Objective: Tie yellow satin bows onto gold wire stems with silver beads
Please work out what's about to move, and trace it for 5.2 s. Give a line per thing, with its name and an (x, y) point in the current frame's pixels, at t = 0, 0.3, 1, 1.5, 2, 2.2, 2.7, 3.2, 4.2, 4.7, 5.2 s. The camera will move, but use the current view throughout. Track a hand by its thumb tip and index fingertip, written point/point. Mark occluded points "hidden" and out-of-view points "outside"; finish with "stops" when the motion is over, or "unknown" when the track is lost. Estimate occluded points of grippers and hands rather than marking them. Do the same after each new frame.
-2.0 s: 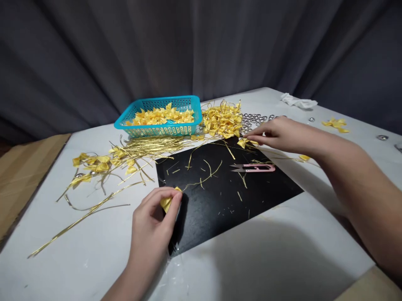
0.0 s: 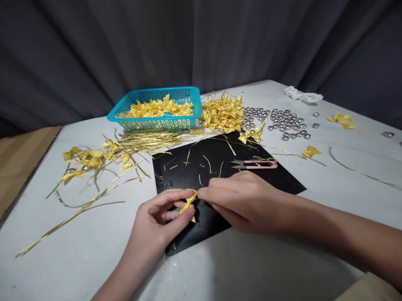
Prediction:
yellow satin bow: (190, 204) (191, 206) (191, 209) (191, 211) (191, 213) (191, 214) (189, 208) (189, 210) (208, 210) (209, 214) (211, 219)
needle with gold thread: hidden hidden hidden hidden hidden hidden (200, 211) (204, 212) (215, 215) hidden hidden
left hand: (191, 209)/(192, 196) (193, 213)/(195, 197) (195, 210)/(196, 198) (197, 214)/(199, 201) (199, 214)/(206, 205) (198, 214)/(206, 207) (195, 208)/(199, 198) (195, 211)/(203, 206) (192, 230)/(216, 214) (201, 234)/(216, 225) (198, 234)/(214, 219)
right hand: (213, 198)/(204, 205) (214, 200)/(203, 207) (214, 200)/(204, 209) (217, 205)/(205, 212) (209, 220)/(206, 225) (211, 222)/(204, 225) (211, 226)/(212, 227) (206, 216)/(215, 223) (203, 196)/(200, 203) (199, 213)/(196, 219) (200, 202)/(200, 211)

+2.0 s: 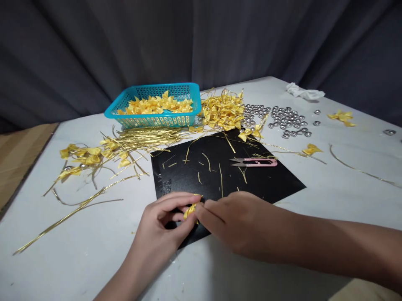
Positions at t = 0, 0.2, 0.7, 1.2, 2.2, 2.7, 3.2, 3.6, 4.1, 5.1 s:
yellow satin bow: (190, 212) (190, 213) (187, 206) (188, 208) (206, 209) (208, 213) (209, 217) (212, 218) (215, 218) (203, 222)
needle with gold thread: hidden hidden (198, 209) (203, 210) (213, 213) hidden hidden hidden (226, 192) (221, 173)
left hand: (197, 212)/(204, 203) (196, 212)/(205, 205) (193, 206)/(198, 196) (193, 209)/(202, 204) (191, 228)/(215, 212) (199, 233)/(214, 223) (196, 232)/(212, 217) (197, 233)/(211, 222) (211, 233)/(218, 219) (203, 221)/(209, 217)
right hand: (208, 219)/(204, 223) (209, 220)/(203, 223) (209, 224)/(211, 225) (205, 214)/(213, 221) (201, 194)/(199, 201) (197, 211)/(195, 217) (198, 200)/(198, 209) (195, 206)/(202, 221) (239, 139)/(245, 151) (237, 137)/(239, 128)

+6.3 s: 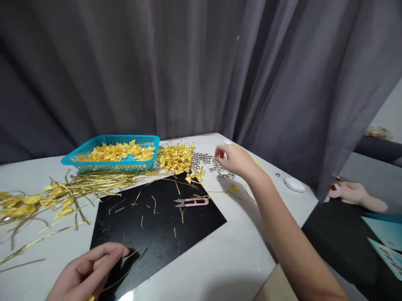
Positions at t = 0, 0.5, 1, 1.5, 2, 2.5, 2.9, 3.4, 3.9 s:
yellow satin bow: hidden (125, 286) (183, 235) (183, 234) (183, 236) (184, 237) (184, 237) (185, 237) (191, 218)
needle with gold thread: (152, 248) (174, 234) (193, 221) (190, 222) (191, 223) (191, 224) (191, 224) (190, 224) (208, 184)
silver bead: hidden hidden (192, 189) (192, 192) (192, 195) (191, 197) (191, 198) hidden hidden
right hand: (210, 163)/(209, 167) (215, 174)/(215, 177) (194, 188)/(195, 185) (193, 191)/(194, 188) (193, 194)/(194, 191) (192, 197)/(192, 194) (193, 198)/(193, 191) (191, 199)/(190, 201) (220, 157)/(220, 160)

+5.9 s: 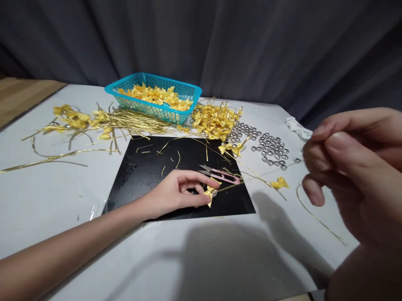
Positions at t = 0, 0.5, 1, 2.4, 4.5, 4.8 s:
needle with gold thread: hidden hidden hidden (232, 186) hidden (216, 196)

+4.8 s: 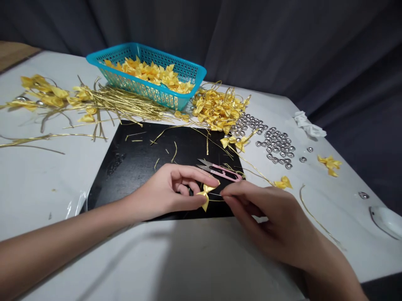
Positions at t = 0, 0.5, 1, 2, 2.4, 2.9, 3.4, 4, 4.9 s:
yellow satin bow: (205, 195) (206, 196) (207, 196) (205, 199) (204, 202) (202, 188) (201, 194) (217, 207) (210, 200)
left hand: (210, 200)/(216, 189) (210, 204)/(217, 188) (210, 203)/(217, 188) (209, 206)/(217, 196) (206, 208)/(219, 199) (205, 194)/(216, 183) (203, 195)/(218, 189) (205, 210)/(218, 207) (202, 213)/(213, 211)
right hand: (231, 201)/(223, 206) (229, 202)/(221, 206) (229, 201)/(222, 206) (223, 208)/(218, 221) (218, 207)/(214, 222) (221, 202)/(231, 220) (215, 200)/(211, 213) (208, 192)/(203, 194) (198, 187)/(201, 193)

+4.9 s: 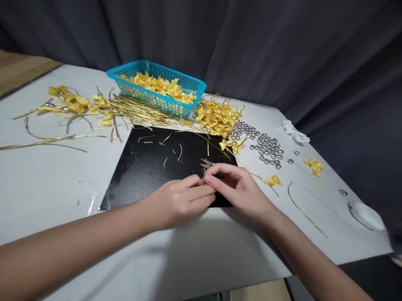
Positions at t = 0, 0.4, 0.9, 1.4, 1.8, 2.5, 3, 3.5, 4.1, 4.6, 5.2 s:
yellow satin bow: (214, 187) (211, 183) (218, 183) (218, 185) (218, 186) (223, 195) (215, 196) (210, 196) (209, 197) (209, 200) (211, 190)
left hand: (207, 197)/(215, 198) (209, 200)/(220, 202) (205, 184)/(217, 179) (205, 187)/(216, 181) (214, 186)/(217, 184) (208, 194)/(222, 194) (211, 194)/(216, 196) (207, 194)/(217, 198) (211, 199)/(217, 201) (202, 201)/(219, 201) (210, 194)/(217, 188)
right hand: (204, 177)/(206, 183) (212, 172)/(212, 181) (215, 166)/(214, 174) (211, 169)/(211, 175) (213, 168)/(214, 173) (253, 138)/(258, 134) (264, 138)/(265, 125) (252, 136)/(256, 135) (250, 136)/(253, 140) (254, 136)/(252, 145) (254, 140)/(253, 147)

